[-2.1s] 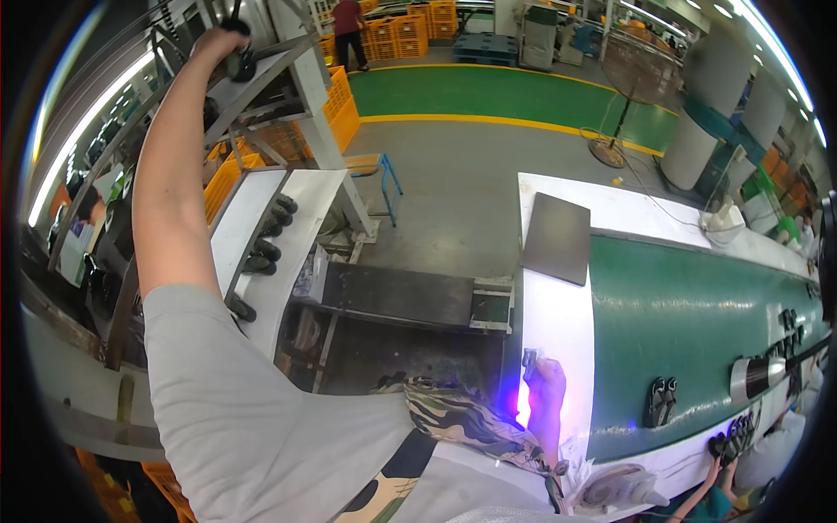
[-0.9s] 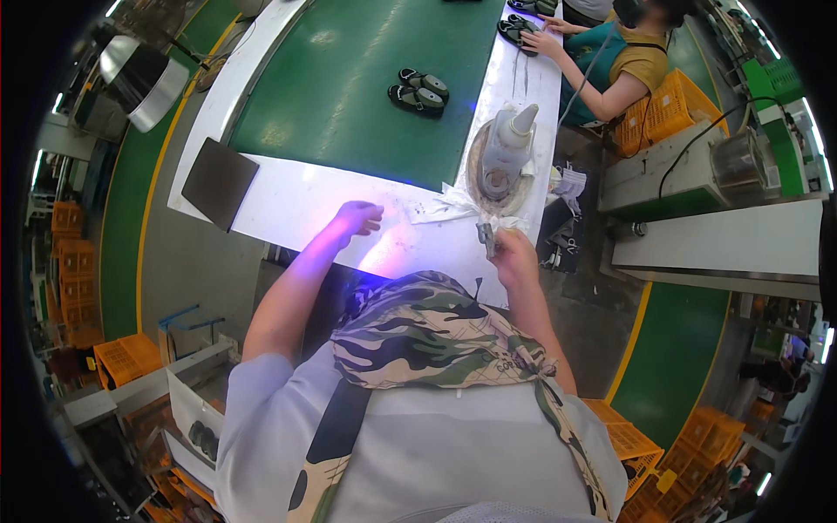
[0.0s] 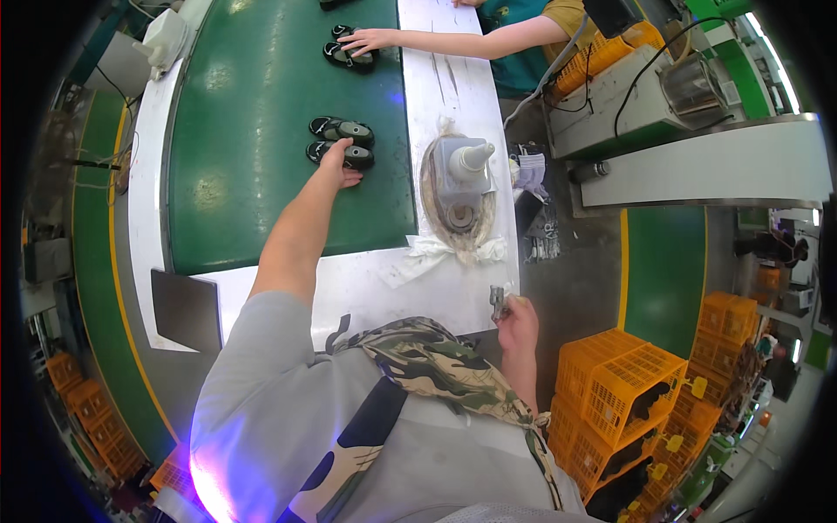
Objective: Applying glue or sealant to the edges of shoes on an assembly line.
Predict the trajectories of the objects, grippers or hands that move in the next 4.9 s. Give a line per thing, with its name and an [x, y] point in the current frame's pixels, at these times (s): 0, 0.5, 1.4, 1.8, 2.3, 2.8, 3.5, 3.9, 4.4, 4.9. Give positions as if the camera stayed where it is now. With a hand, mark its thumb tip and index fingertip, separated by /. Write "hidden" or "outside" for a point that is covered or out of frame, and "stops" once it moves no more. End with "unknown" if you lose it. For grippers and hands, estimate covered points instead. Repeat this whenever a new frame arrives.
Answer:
small cloth-wrapped brush: [498, 302] [488, 262] [381, 279] [380, 325] [357, 334] [334, 384] [288, 402] [276, 418] [289, 407] [318, 378]
glossy black shoe: [340, 156] [329, 190] [388, 393] [381, 378] [384, 416] [315, 454] [276, 501] [276, 504] outside outside
left hand: [353, 141]/[351, 160] [338, 212]/[346, 179] [366, 322]/[352, 306] [370, 334]/[352, 314] [386, 382]/[375, 351] [325, 405]/[311, 377] [290, 444]/[270, 431] [291, 448]/[273, 447] [290, 520]/[285, 520] outside
right hand: [512, 297]/[511, 298] [498, 254]/[500, 248] [381, 286]/[388, 269] [382, 333]/[389, 314] [362, 334]/[370, 323] [339, 386]/[336, 376] [288, 403]/[285, 393] [275, 420]/[271, 412] [283, 407]/[280, 400] [314, 375]/[313, 368]

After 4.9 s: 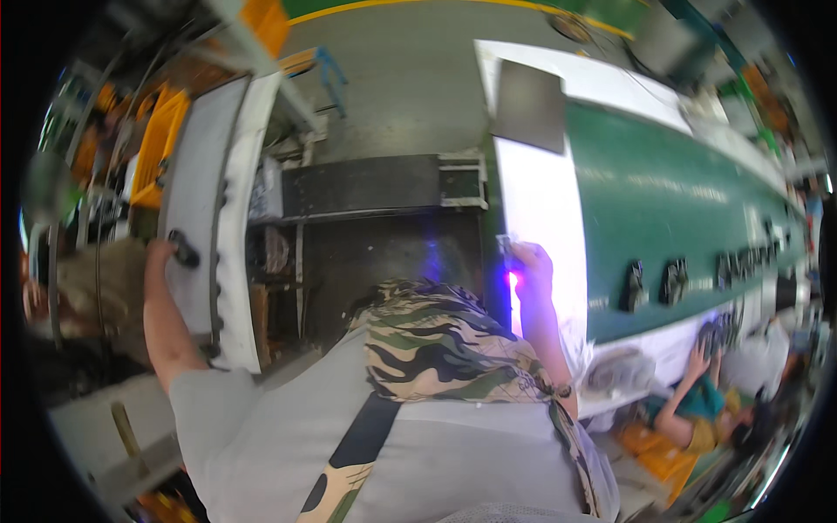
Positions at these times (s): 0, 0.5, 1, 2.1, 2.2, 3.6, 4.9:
small cloth-wrapped brush: [507, 250] [558, 324] [567, 406] [552, 406] [554, 405] [649, 335] [612, 332]
glossy black shoe: [633, 285] [633, 285] [633, 285] [630, 282] [636, 283] [622, 322] [604, 295]
left hand: [178, 245]/[171, 244] [426, 193]/[416, 186] [586, 292]/[572, 280] [624, 286]/[624, 286] [626, 286]/[629, 287] [625, 317]/[646, 312] [592, 301]/[601, 295]
right hand: [515, 248]/[519, 247] [567, 320]/[568, 326] [572, 410]/[573, 411] [556, 412]/[557, 415] [558, 411]/[560, 413] [649, 336]/[652, 341] [607, 335]/[619, 337]

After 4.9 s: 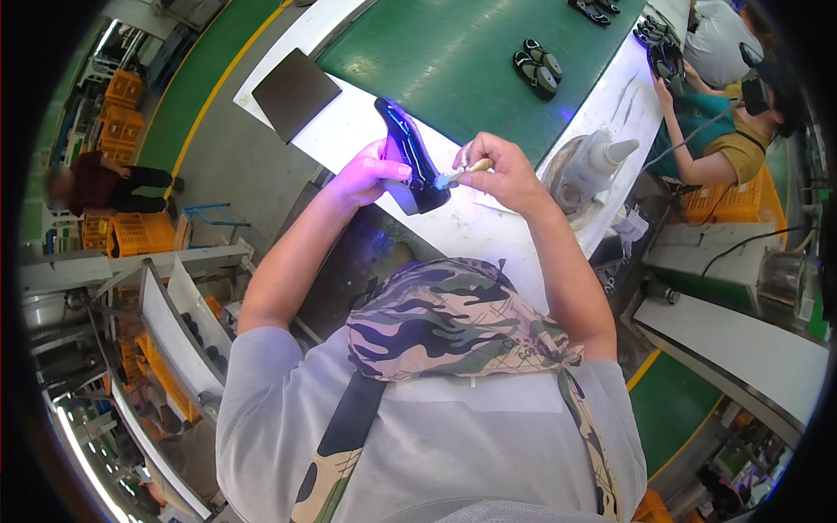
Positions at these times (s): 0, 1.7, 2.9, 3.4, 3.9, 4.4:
small cloth-wrapped brush: [462, 173] [373, 196] [548, 272] [544, 265] [560, 187] [519, 118]
glossy black shoe: [412, 157] [192, 375] hidden hidden hidden hidden
glossy black shoe: [534, 76] [534, 76] [534, 76] [513, 92] [480, 63] [454, 132]
left hand: [406, 175]/[421, 156] [182, 373]/[175, 375] [533, 95]/[515, 102] [516, 106]/[515, 108] [477, 95]/[495, 78] [464, 138]/[468, 108]
right hand: [461, 180]/[477, 168] [374, 185]/[383, 180] [561, 274]/[563, 274] [556, 267]/[558, 270] [569, 187]/[574, 189] [518, 118]/[532, 119]

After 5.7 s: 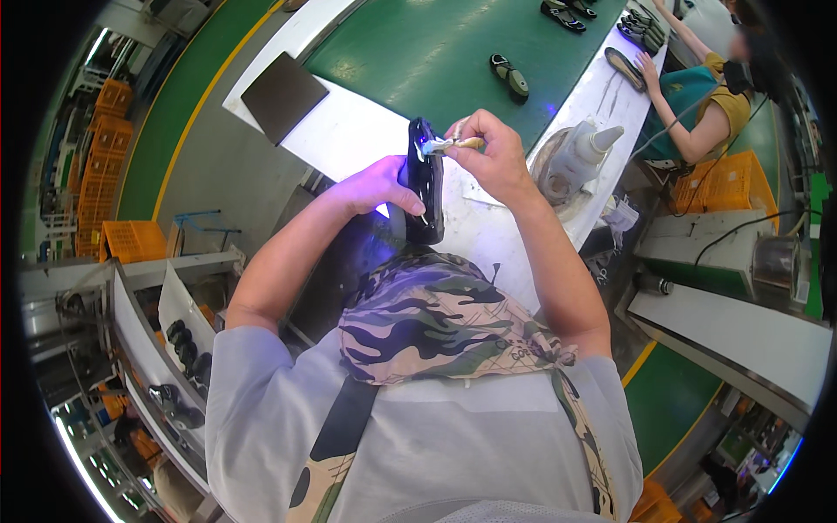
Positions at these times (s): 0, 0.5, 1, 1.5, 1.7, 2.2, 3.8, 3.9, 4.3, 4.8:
small cloth-wrapped brush: [449, 144] [432, 178] [355, 167] [298, 172] [295, 171] [355, 185] [553, 183] [552, 183] [554, 185] [561, 217]
glossy black shoe: [422, 180] [370, 164] [260, 183] [214, 210] [168, 233] [123, 356] hidden hidden hidden hidden
left hand: [419, 211]/[433, 181] [385, 178]/[390, 154] [295, 188]/[294, 165] [262, 205]/[241, 188] [203, 221]/[185, 211] [112, 348]/[114, 350] [393, 240]/[387, 220] [393, 240]/[387, 220] [412, 191]/[408, 178] [492, 101]/[477, 114]
right hand: [451, 150]/[469, 144] [436, 184]/[447, 173] [350, 165]/[370, 159] [296, 171]/[303, 161] [294, 164]/[300, 158] [356, 171]/[360, 173] [558, 189]/[558, 188] [558, 189]/[558, 188] [561, 192]/[559, 190] [564, 221]/[568, 224]

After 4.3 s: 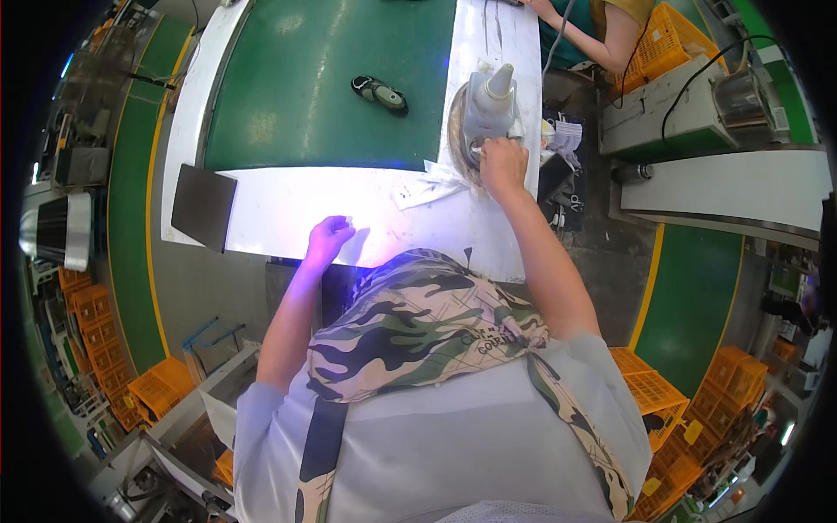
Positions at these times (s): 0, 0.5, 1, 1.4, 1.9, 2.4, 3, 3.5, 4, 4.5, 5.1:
small cloth-wrapped brush: [479, 150] [503, 175] [504, 198] [473, 143] [399, 109] [377, 135] [378, 120] [357, 154] [359, 201] [364, 201] [342, 237]
glossy black shoe: [379, 94] [379, 94] [381, 94] [327, 90] [330, 170] [333, 180] [349, 186] [329, 201] [310, 215] [298, 250] [257, 294]
left hand: [353, 230]/[344, 218] [379, 101]/[374, 119] [383, 100]/[387, 99] [342, 109]/[358, 87] [352, 161]/[340, 134] [345, 166]/[336, 141] [359, 218]/[354, 173] [343, 216]/[348, 180] [318, 214]/[325, 193] [291, 246]/[305, 203] [289, 282]/[268, 246]
right hand: [488, 153]/[486, 152] [507, 177]/[514, 177] [516, 196]/[523, 198] [482, 138]/[489, 137] [401, 112]/[414, 103] [380, 139]/[393, 129] [377, 127]/[393, 116] [361, 159]/[373, 146] [365, 205]/[371, 190] [366, 207]/[375, 194] [340, 237]/[350, 226]

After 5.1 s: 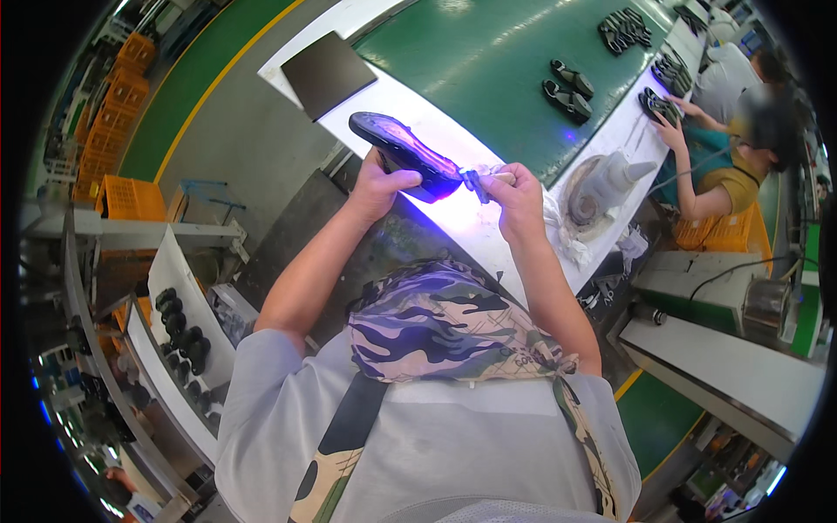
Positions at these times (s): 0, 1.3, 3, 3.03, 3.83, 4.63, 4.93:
small cloth-wrapped brush: [484, 180] [418, 198] [576, 269] [574, 271] [574, 253] [600, 138] [593, 129]
glossy black shoe: [405, 156] [43, 283] hidden hidden hidden hidden hidden
glossy black shoe: [566, 101] [566, 101] [566, 101] [566, 101] [536, 96] [543, 123] [546, 129]
left hand: [416, 176]/[412, 137] [45, 268]/[43, 280] [545, 119]/[528, 135] [552, 116]/[532, 132] [524, 109]/[534, 109] [543, 136]/[557, 103] [543, 134]/[556, 108]
right hand: [483, 179]/[496, 178] [423, 192]/[427, 187] [587, 272]/[587, 274] [585, 275]/[585, 278] [586, 257]/[588, 258] [600, 138]/[609, 142] [592, 127]/[601, 132]

